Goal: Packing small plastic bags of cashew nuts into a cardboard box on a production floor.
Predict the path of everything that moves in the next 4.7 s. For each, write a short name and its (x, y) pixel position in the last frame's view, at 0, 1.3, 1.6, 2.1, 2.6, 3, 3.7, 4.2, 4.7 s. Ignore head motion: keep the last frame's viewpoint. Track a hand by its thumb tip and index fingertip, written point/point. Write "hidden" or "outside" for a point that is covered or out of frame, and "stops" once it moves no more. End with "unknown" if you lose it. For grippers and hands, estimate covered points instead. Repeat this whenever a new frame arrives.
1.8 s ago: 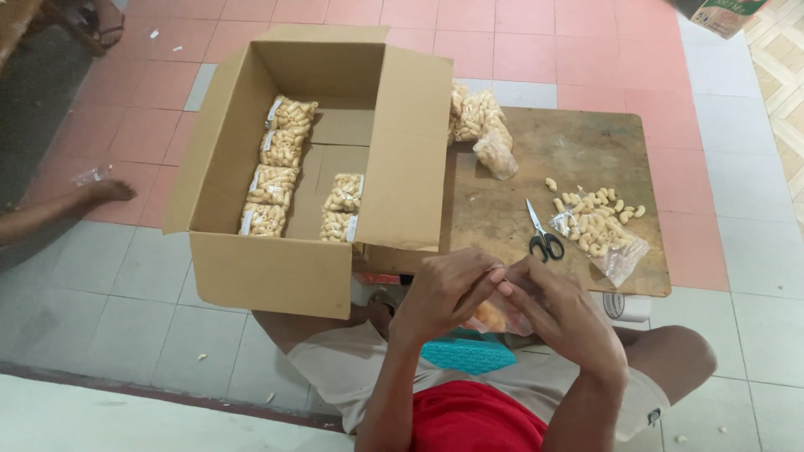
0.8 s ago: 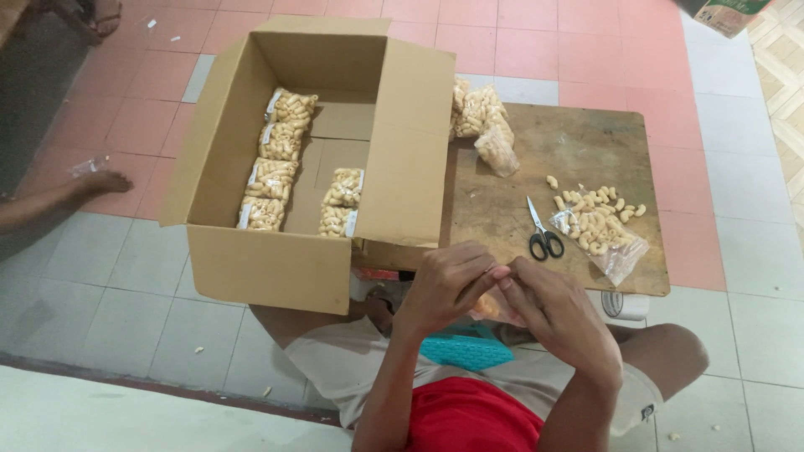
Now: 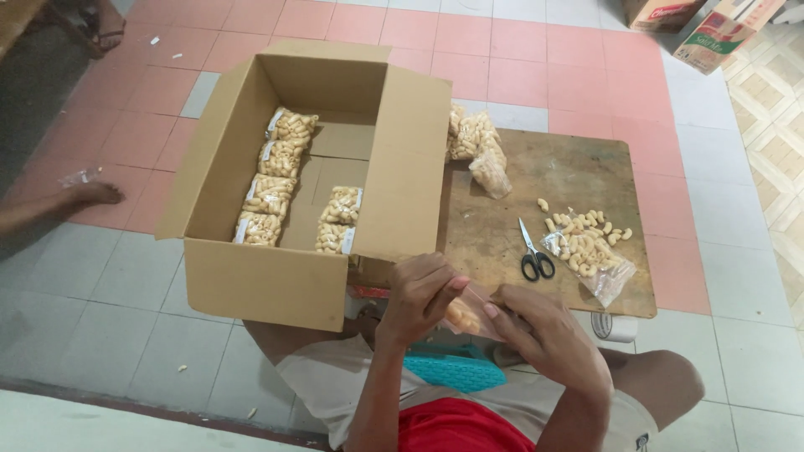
small clear bag of cashews: (466, 314) (457, 319) (468, 323) (476, 296) (513, 293) (509, 283) (480, 278) (475, 272) (488, 267)
left hand: (464, 279)/(446, 293) (424, 277)/(435, 305) (443, 287)/(448, 305) (484, 346)/(483, 261) (522, 345)/(500, 294) (523, 333)/(487, 291) (485, 295)/(455, 273) (474, 271)/(446, 252) (462, 277)/(440, 230)
right hand: (490, 308)/(514, 326) (510, 329)/(522, 356) (510, 317)/(508, 268) (495, 296)/(514, 293) (544, 247)/(572, 244) (510, 226)/(537, 241) (467, 241)/(463, 218) (490, 238)/(474, 257) (529, 274)/(490, 258)

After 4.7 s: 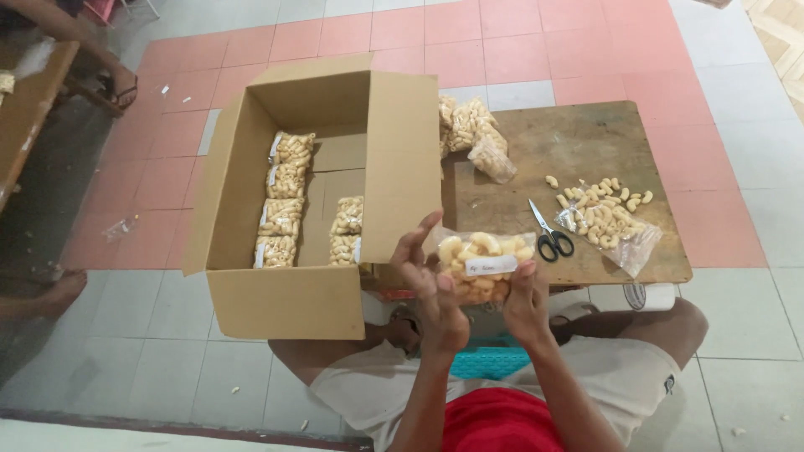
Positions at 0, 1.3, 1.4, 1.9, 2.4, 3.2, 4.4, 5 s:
small clear bag of cashews: (484, 262) (475, 266) (476, 269) (472, 275) (480, 278) (480, 283) (491, 282) (489, 281)
left hand: (445, 280)/(425, 235) (434, 265)/(455, 250) (465, 273)/(455, 256) (456, 275)/(455, 259) (465, 305)/(461, 257) (444, 307)/(462, 261) (503, 293)/(472, 262) (474, 280)/(472, 261)
right hand: (531, 262)/(493, 250) (499, 289)/(486, 239) (487, 290)/(493, 242) (494, 282)/(495, 251) (543, 301)/(500, 246) (483, 294)/(501, 253) (507, 283)/(513, 257) (524, 275)/(508, 255)

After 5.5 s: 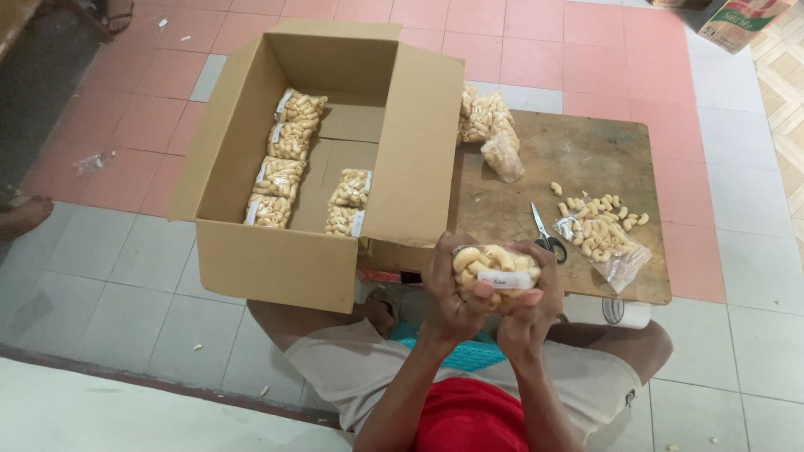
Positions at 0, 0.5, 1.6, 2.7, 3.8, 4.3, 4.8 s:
small clear bag of cashews: (496, 272) (480, 261) (336, 134) (364, 154) stops
left hand: (485, 291)/(478, 250) (458, 252)/(463, 241) (341, 142)/(344, 137) (365, 146)/(349, 129) (553, 292)/(576, 248) unknown
right hand: (544, 298)/(516, 249) (527, 262)/(500, 240) (451, 264)/(457, 236) (480, 291)/(481, 284) (658, 277)/(670, 271) (668, 306)/(678, 303) (675, 314)/(680, 314)

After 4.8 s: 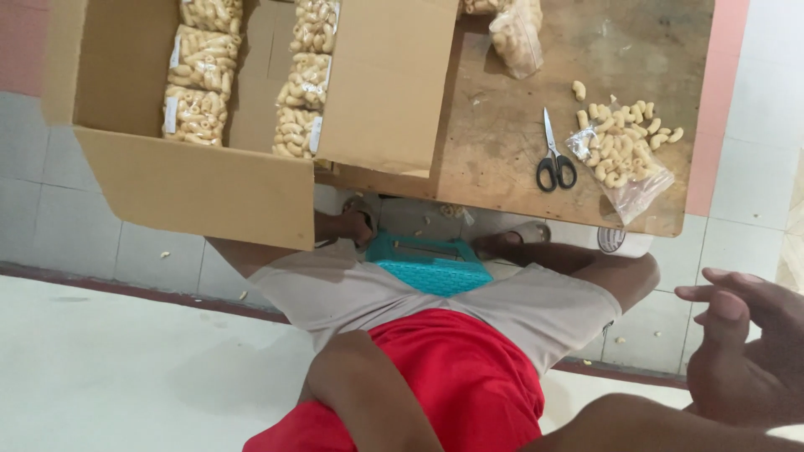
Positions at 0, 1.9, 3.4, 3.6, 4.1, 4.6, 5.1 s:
small clear bag of cashews: (516, 41) (516, 41) (509, 227) (496, 243) (481, 252) (493, 259) (492, 268)
left hand: outside outside (522, 205)/(531, 193) (525, 223)/(524, 219) (519, 241)/(507, 230) (538, 245)/(519, 250) (549, 247)/(523, 244)
right hand: (733, 286)/(734, 282) (624, 253)/(636, 248) (556, 236)/(568, 218) (537, 260)/(541, 234) (518, 246)/(522, 254) (524, 252)/(529, 230) (537, 245)/(532, 269)

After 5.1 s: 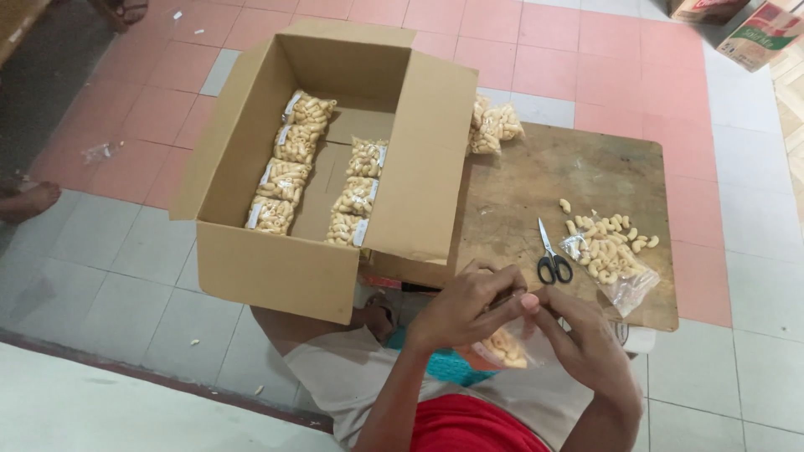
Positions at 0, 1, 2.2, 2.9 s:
small clear bag of cashews: (502, 344) (505, 345) (567, 364) (506, 339)
left hand: (533, 300)/(517, 303) (528, 300)/(499, 316) (591, 329)/(583, 328) (539, 306)/(501, 314)
right hand: (530, 307)/(529, 330) (522, 316)/(530, 344) (601, 339)/(592, 337) (532, 332)/(526, 308)

